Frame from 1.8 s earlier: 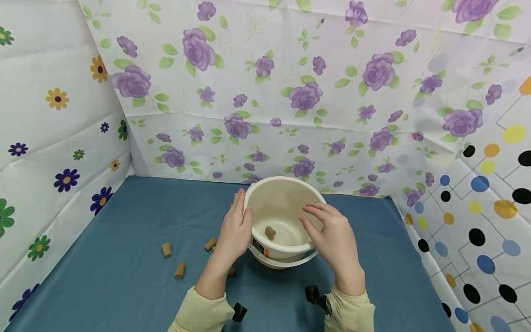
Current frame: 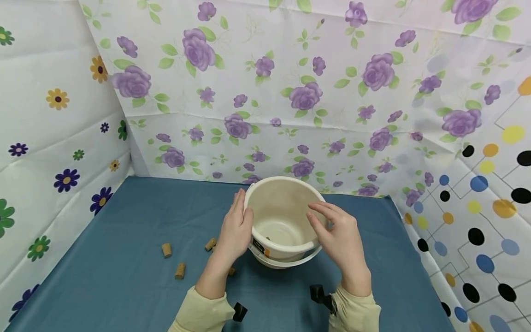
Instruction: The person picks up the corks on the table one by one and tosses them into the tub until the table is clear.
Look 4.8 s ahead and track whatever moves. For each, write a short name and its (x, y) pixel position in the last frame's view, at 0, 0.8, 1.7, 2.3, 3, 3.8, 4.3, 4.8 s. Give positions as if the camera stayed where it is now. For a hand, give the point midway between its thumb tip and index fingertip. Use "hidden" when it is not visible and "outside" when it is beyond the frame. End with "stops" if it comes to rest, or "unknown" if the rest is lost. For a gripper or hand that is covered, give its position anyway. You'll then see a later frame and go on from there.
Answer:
right hand: (304, 209) (311, 206) (343, 216) (335, 227) (328, 238) (326, 243) (326, 244) (328, 239)

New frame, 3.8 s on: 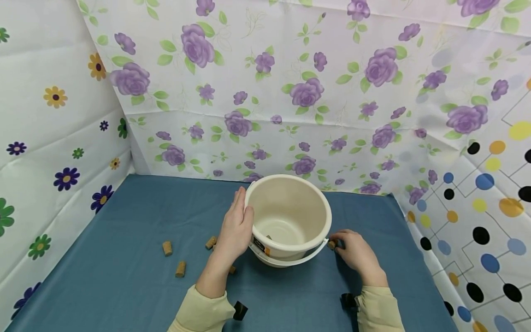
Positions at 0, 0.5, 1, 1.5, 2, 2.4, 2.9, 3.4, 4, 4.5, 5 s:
brown cork: (332, 244) (332, 243) (335, 239) (337, 234) (339, 231) (342, 229) (349, 222) (339, 206) (297, 202) (288, 207) (279, 223)
right hand: (328, 242) (327, 243) (329, 238) (332, 233) (333, 231) (336, 229) (344, 223) (334, 209) (292, 204) (284, 209) (284, 205)

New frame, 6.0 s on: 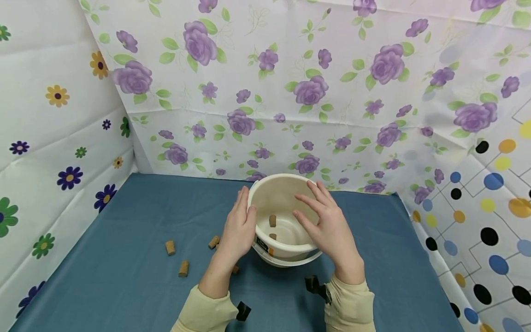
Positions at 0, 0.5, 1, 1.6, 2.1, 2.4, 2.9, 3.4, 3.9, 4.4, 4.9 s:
right hand: (291, 204) (302, 196) (323, 196) (328, 197) stops

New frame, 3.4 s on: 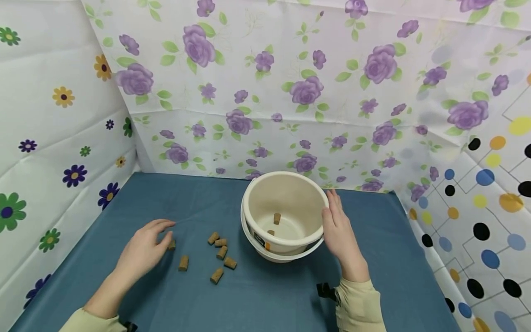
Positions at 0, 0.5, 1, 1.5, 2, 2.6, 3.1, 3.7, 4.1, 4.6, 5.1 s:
brown cork: (172, 243) (172, 243) (172, 243) (173, 241) (172, 242) (174, 242) (179, 239) (203, 224) (223, 219) (246, 210) (271, 206)
left hand: (176, 227) (167, 240) (171, 248) (173, 251) (170, 247) (171, 249) (178, 244) (201, 228) (221, 225) (242, 217) (265, 211)

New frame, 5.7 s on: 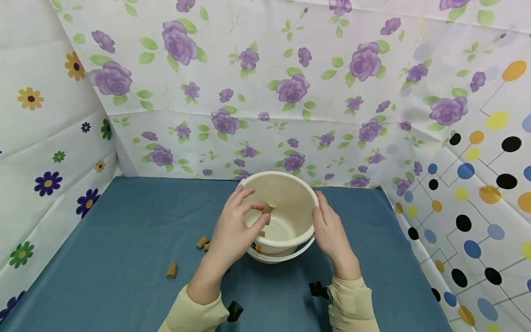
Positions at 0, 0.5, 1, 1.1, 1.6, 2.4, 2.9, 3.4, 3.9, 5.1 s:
brown cork: (270, 207) (270, 207) (252, 225) stops
left hand: (264, 213) (264, 213) (265, 210) (265, 210) (264, 209) (237, 211) (211, 217) (175, 246) (169, 260) (175, 271)

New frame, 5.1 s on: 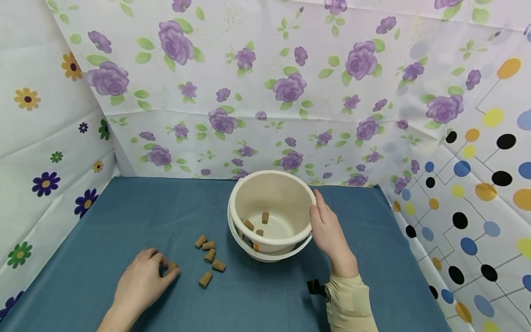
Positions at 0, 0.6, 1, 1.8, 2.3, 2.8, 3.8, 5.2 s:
brown cork: (173, 267) (175, 269) (174, 269) (179, 258) (181, 241) (192, 232) (219, 220) (266, 207)
left hand: (174, 270) (174, 276) (173, 276) (180, 261) (184, 245) (193, 236) (220, 224) (264, 212)

